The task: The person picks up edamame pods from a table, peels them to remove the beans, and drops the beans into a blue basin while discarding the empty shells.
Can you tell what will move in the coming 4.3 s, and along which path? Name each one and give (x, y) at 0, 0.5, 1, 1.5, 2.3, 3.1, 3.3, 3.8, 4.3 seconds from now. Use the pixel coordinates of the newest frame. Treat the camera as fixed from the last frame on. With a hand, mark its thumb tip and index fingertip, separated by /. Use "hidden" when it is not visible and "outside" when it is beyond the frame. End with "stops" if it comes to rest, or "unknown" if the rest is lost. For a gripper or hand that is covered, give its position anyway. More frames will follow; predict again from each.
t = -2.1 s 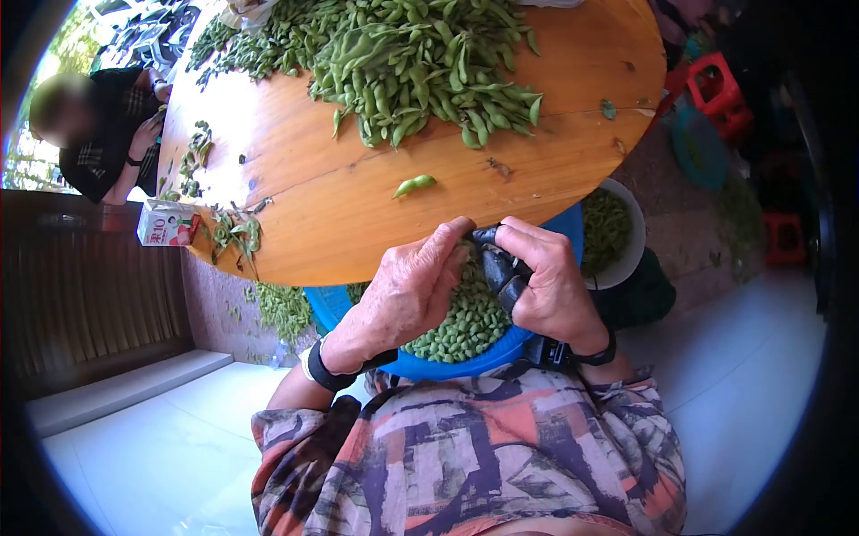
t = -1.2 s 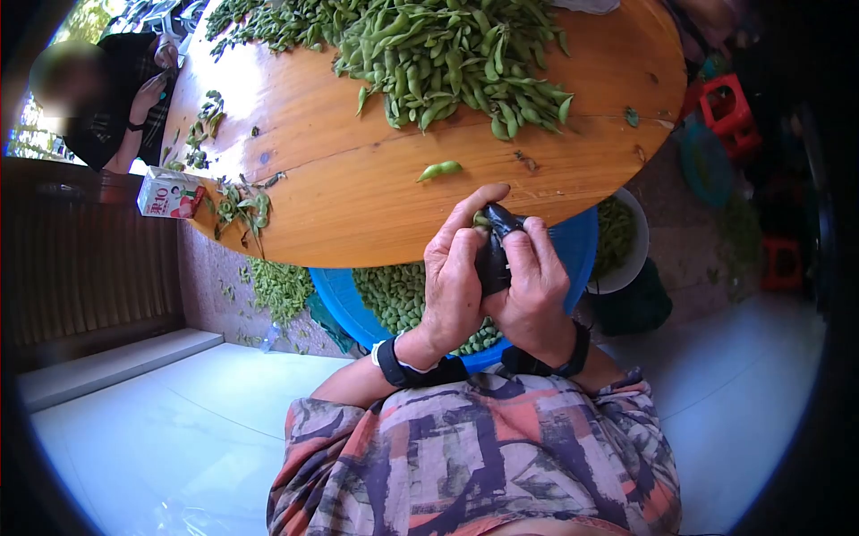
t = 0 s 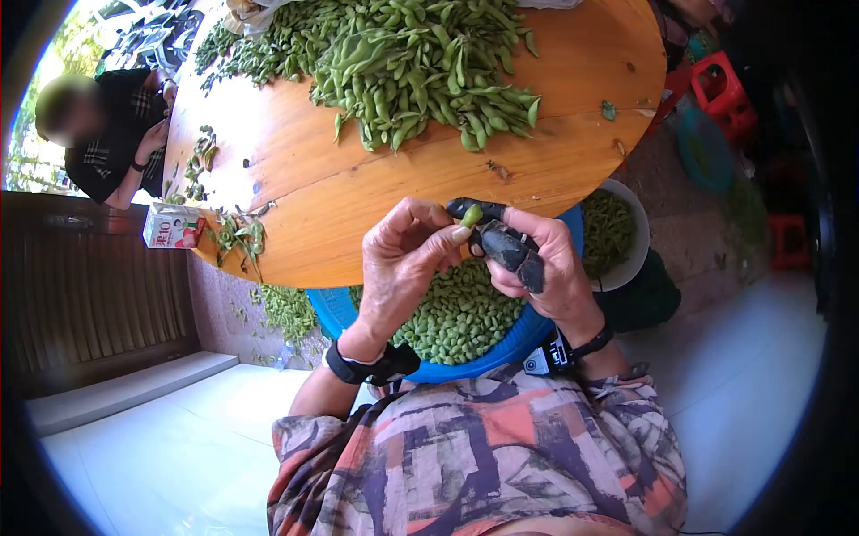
green edamame pod: (470, 218) (473, 250) (470, 249) (464, 236) hidden hidden hidden hidden hidden
green edamame pod: hidden hidden hidden hidden (419, 163) (466, 260) (462, 247) (464, 257) (449, 246)
left hand: (460, 232)/(451, 230) (455, 251)/(457, 221) (462, 252)/(475, 233) (457, 251)/(476, 230) (399, 176)/(413, 164) (458, 262)/(466, 258) (473, 257)/(471, 250) (449, 253)/(464, 265) (436, 249)/(461, 230)
right hand: (494, 244)/(469, 234) (508, 243)/(485, 250) (503, 274)/(493, 253) (485, 266)/(487, 239) (568, 246)/(551, 213) (504, 245)/(469, 246) (493, 256)/(472, 231) (487, 262)/(473, 259) (482, 266)/(481, 250)

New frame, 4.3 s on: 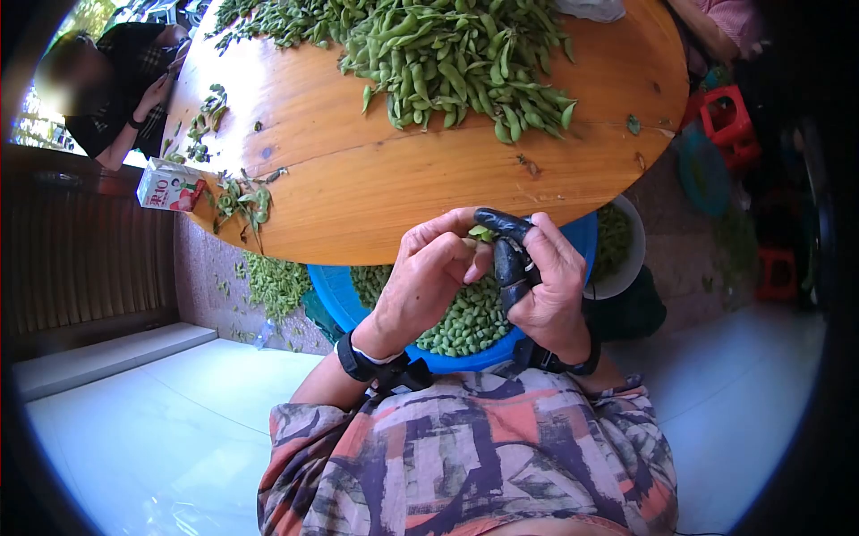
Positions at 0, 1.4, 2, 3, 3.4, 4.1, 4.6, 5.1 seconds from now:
bunch of green edamame pods: (534, 111) (534, 111) (534, 111) (534, 111) (534, 111) (449, 118) (440, 146) (440, 146)
left hand: (469, 235)/(495, 219) (489, 151)/(494, 142) (498, 231)/(477, 215) (422, 304)/(449, 294) (583, 244)/(595, 209) (456, 183)/(488, 163) (428, 149)/(435, 140) (483, 223)/(482, 209)
right hand: (509, 258)/(512, 241) (635, 256)/(628, 230) (525, 247)/(505, 222) (584, 256)/(576, 223) (655, 224)/(618, 206) (669, 235)/(669, 215) (552, 226)/(538, 197) (516, 217)/(503, 193)

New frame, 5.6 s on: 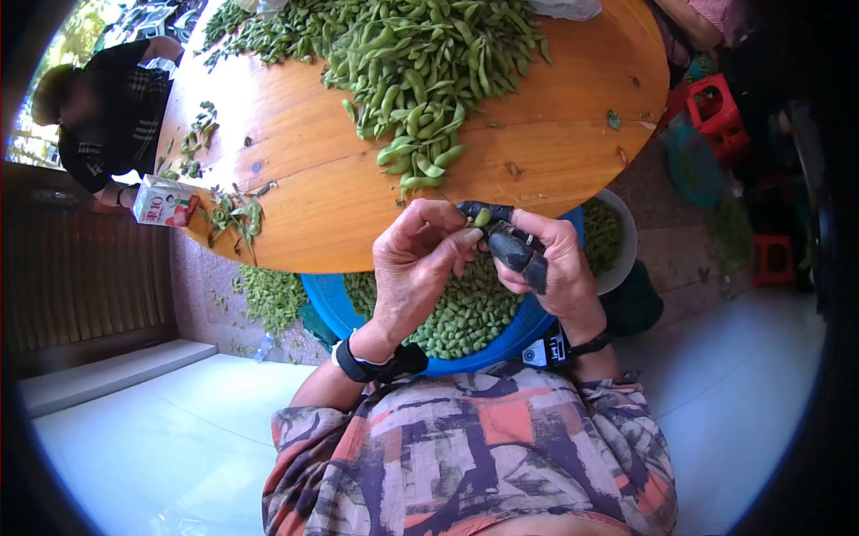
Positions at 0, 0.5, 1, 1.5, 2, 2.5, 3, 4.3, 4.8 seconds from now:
green edamame pod: (481, 218) (489, 251) (474, 255) (460, 257) (501, 269) (513, 276) (492, 277) (488, 274) hidden
left hand: (472, 233)/(462, 223) (477, 261)/(477, 223) (463, 266)/(482, 232) (459, 269)/(476, 227) (477, 300)/(494, 293) (484, 314)/(491, 303) (487, 310)/(475, 304) (468, 316)/(484, 275) (406, 189)/(419, 178)
right hand: (504, 245)/(483, 236) (521, 253)/(494, 252) (506, 276)/(499, 264) (487, 291)/(482, 268) (519, 287)/(506, 279) (537, 287)/(516, 282) (512, 308)/(501, 317) (520, 314)/(521, 303) (623, 278)/(621, 261)

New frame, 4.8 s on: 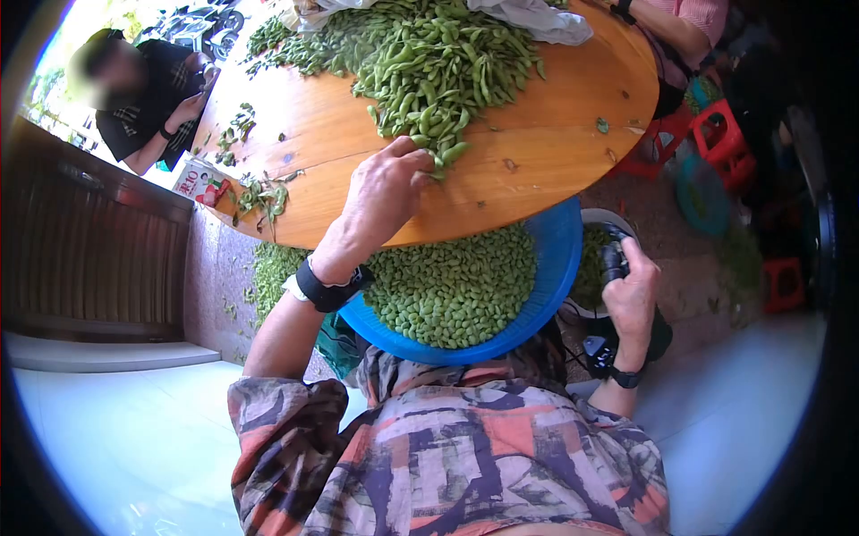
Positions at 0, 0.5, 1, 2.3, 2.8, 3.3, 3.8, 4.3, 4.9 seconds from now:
green edamame pod: hidden (482, 228) (485, 177) (495, 254) (495, 271) (496, 277) (496, 283) (494, 270) (496, 300)
left hand: (417, 175)/(429, 166) (472, 236)/(475, 233) (477, 184)/(477, 183) (500, 260)/(501, 265) (480, 268)/(492, 264) (473, 272)/(482, 277) (485, 282)/(492, 283) (483, 276)/(486, 281) (494, 314)/(481, 301)
right hand: (619, 265)/(616, 247) (504, 253)/(489, 226) (519, 187)/(497, 184) (520, 269)/(510, 250) (521, 273)/(520, 243) (493, 306)/(485, 272) (502, 288)/(494, 256) (517, 279)/(508, 292) (510, 312)/(505, 305)

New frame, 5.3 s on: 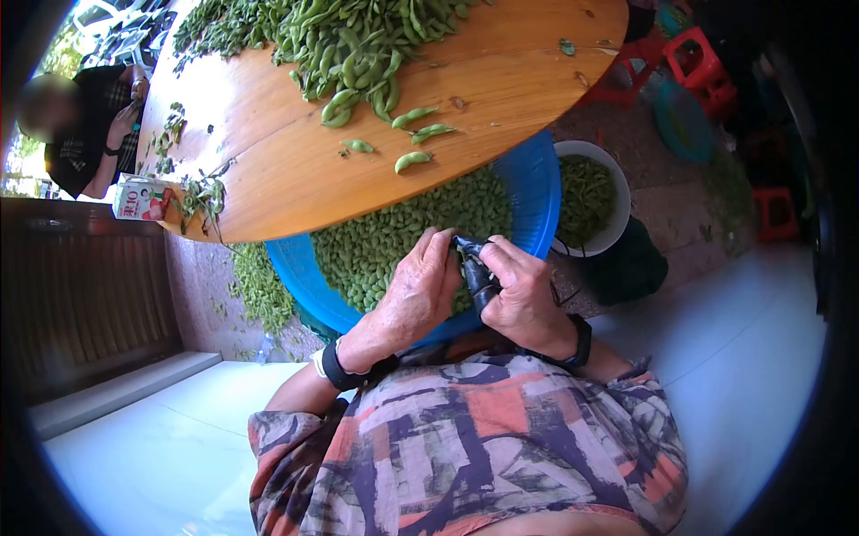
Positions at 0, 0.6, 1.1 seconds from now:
left hand: (452, 262)/(455, 237) (433, 216)/(445, 200) (471, 247)/(466, 239)
right hand: (486, 275)/(475, 258) (636, 222)/(637, 196) (593, 227)/(572, 220)

